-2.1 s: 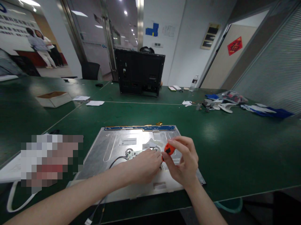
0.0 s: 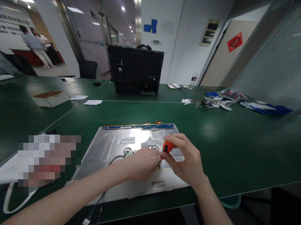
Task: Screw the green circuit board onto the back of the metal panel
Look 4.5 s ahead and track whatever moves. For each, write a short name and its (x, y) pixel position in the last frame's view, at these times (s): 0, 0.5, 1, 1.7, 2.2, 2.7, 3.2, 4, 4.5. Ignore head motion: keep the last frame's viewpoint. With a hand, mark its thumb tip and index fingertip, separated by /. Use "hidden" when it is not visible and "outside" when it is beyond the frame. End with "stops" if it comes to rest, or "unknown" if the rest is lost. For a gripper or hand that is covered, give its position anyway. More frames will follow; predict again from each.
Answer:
orange-handled screwdriver: (166, 149) (166, 150) (167, 151) (167, 150) (173, 151) (179, 151) (187, 145) (169, 153) (173, 148)
metal display panel: (136, 156) (136, 156) (136, 156) (136, 156) (136, 156) (136, 156) (136, 156) (135, 157) (147, 155)
green circuit board with cables: (137, 153) (137, 153) (137, 153) (137, 153) (137, 153) (137, 153) (137, 153) (137, 153) (148, 165)
right hand: (164, 153)/(164, 140) (164, 154)/(163, 141) (161, 155)/(163, 141) (163, 154)/(164, 140) (168, 153)/(171, 139) (175, 153)/(178, 138) (177, 141)/(179, 143) (166, 151)/(168, 158) (168, 146)/(172, 152)

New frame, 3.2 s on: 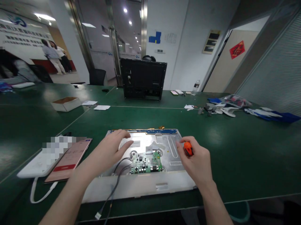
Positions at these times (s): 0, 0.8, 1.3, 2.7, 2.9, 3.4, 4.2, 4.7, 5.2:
orange-handled screwdriver: (188, 149) (172, 157) (176, 152) (224, 155) (224, 156) (220, 141) (208, 139) (225, 146) (221, 149)
metal display panel: (143, 159) (141, 159) (152, 158) (195, 148) (196, 146) (203, 145) (211, 143) (214, 143) (216, 143)
green circuit board with cables: (147, 163) (147, 163) (155, 161) (201, 150) (201, 149) (209, 147) (207, 146) (215, 145) (216, 145)
left hand: (134, 141)/(132, 139) (111, 176)/(113, 162) (123, 176)/(127, 162) (191, 171)/(181, 153) unknown
right hand: (179, 145)/(181, 146) (169, 155)/(171, 161) (171, 150)/(175, 156) (218, 156)/(216, 155) (219, 157)/(218, 156) (215, 142)/(214, 142) (205, 141)/(204, 141) (217, 149)/(217, 148) (217, 152)/(215, 150)

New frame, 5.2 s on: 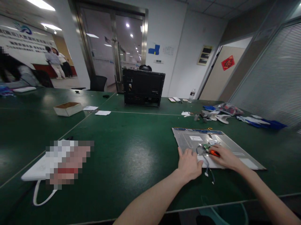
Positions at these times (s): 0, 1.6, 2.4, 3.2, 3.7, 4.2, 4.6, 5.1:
orange-handled screwdriver: (215, 153) (211, 152) (228, 152) hidden hidden (169, 195) (175, 175) (174, 175)
metal display panel: (210, 148) (231, 146) (244, 144) (183, 163) (155, 172) (146, 165) stops
green circuit board with cables: (210, 149) (235, 148) (252, 146) (188, 166) (159, 177) (146, 170) stops
left hand: (204, 161)/(197, 156) (192, 167)/(192, 161) (176, 219)/(177, 196) (146, 172)/(148, 160) (127, 167)/(128, 157) (124, 159)/(120, 149) (123, 156)/(116, 149) (119, 158)/(115, 147)
right hand: (211, 156)/(210, 155) (208, 152)/(214, 158) (225, 150)/(231, 159) (140, 201)/(141, 188) outside/(87, 223) (162, 191)/(156, 176) (171, 175)/(167, 163) (169, 172)/(163, 161)

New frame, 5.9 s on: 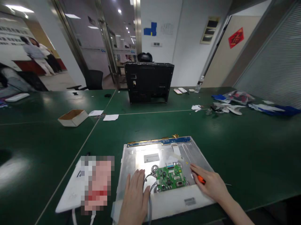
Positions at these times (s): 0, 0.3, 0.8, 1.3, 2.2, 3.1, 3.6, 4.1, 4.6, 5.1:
orange-handled screwdriver: (201, 179) (201, 182) (194, 182) (193, 164) (175, 157) (185, 164) (193, 181) (192, 176) (190, 170) (189, 165)
green circuit board with cables: (170, 178) (169, 176) (170, 177) (170, 177) (170, 177) (170, 177) (170, 178) (170, 178) (171, 168) (172, 166)
left hand: (147, 187)/(146, 172) (146, 187)/(148, 178) (147, 185)/(151, 185) (150, 173)/(153, 175) (152, 161)/(155, 163) (149, 173)/(154, 167) (156, 179)/(163, 172) (155, 178)/(162, 173) (156, 172)/(160, 170) (156, 169)/(160, 170)
right hand: (195, 175)/(189, 166) (197, 178)/(191, 171) (192, 180)/(186, 178) (192, 164)/(186, 161) (175, 158)/(172, 158) (183, 164)/(177, 162) (192, 177)/(180, 170) (190, 178)/(178, 174) (186, 169)/(179, 167) (185, 165)/(180, 165)

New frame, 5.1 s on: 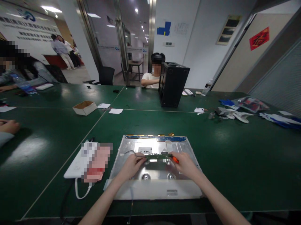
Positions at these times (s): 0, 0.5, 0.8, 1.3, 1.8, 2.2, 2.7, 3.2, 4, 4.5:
orange-handled screwdriver: (176, 161) (176, 177) (183, 174) (180, 176) (182, 176) (187, 182) (186, 172) (186, 170) (186, 148) (174, 148)
metal display panel: (155, 164) (155, 164) (155, 164) (155, 164) (155, 164) (155, 165) (156, 157) stops
green circuit board with cables: (157, 157) (157, 169) (158, 169) (159, 168) (159, 168) (159, 163) stops
left hand: (145, 159)/(149, 161) (144, 165)/(151, 162) (146, 174)/(149, 160) (147, 175)/(149, 159) (146, 174)/(147, 158) (143, 176)/(144, 160) (146, 166)/(145, 153) (146, 151)/(146, 149) (145, 144)/(150, 143) (146, 144)/(148, 145)
right hand: (172, 160)/(168, 159) (178, 173)/(167, 168) (177, 174)/(174, 164) (174, 175)/(171, 164) (175, 176)/(173, 167) (182, 178)/(181, 168) (181, 167)/(180, 160) (181, 166)/(180, 158) (186, 136)/(176, 137) (176, 138)/(169, 143)

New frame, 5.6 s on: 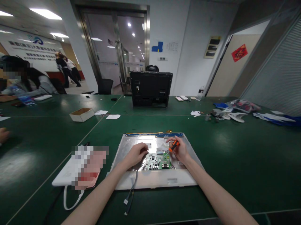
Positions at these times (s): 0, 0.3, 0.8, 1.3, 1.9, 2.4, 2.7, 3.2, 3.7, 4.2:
orange-handled screwdriver: (173, 148) (173, 148) (172, 148) (173, 148) (153, 128) (160, 137) (159, 137) (151, 129) (148, 136) (147, 137)
right hand: (175, 136)/(169, 142) (174, 137)/(168, 142) (173, 136)/(168, 143) (174, 136)/(169, 143) (155, 126)/(154, 129) (160, 132)/(159, 138) (160, 132)/(158, 138) (146, 131)/(149, 123) (146, 139)/(145, 134) (145, 141)/(144, 136)

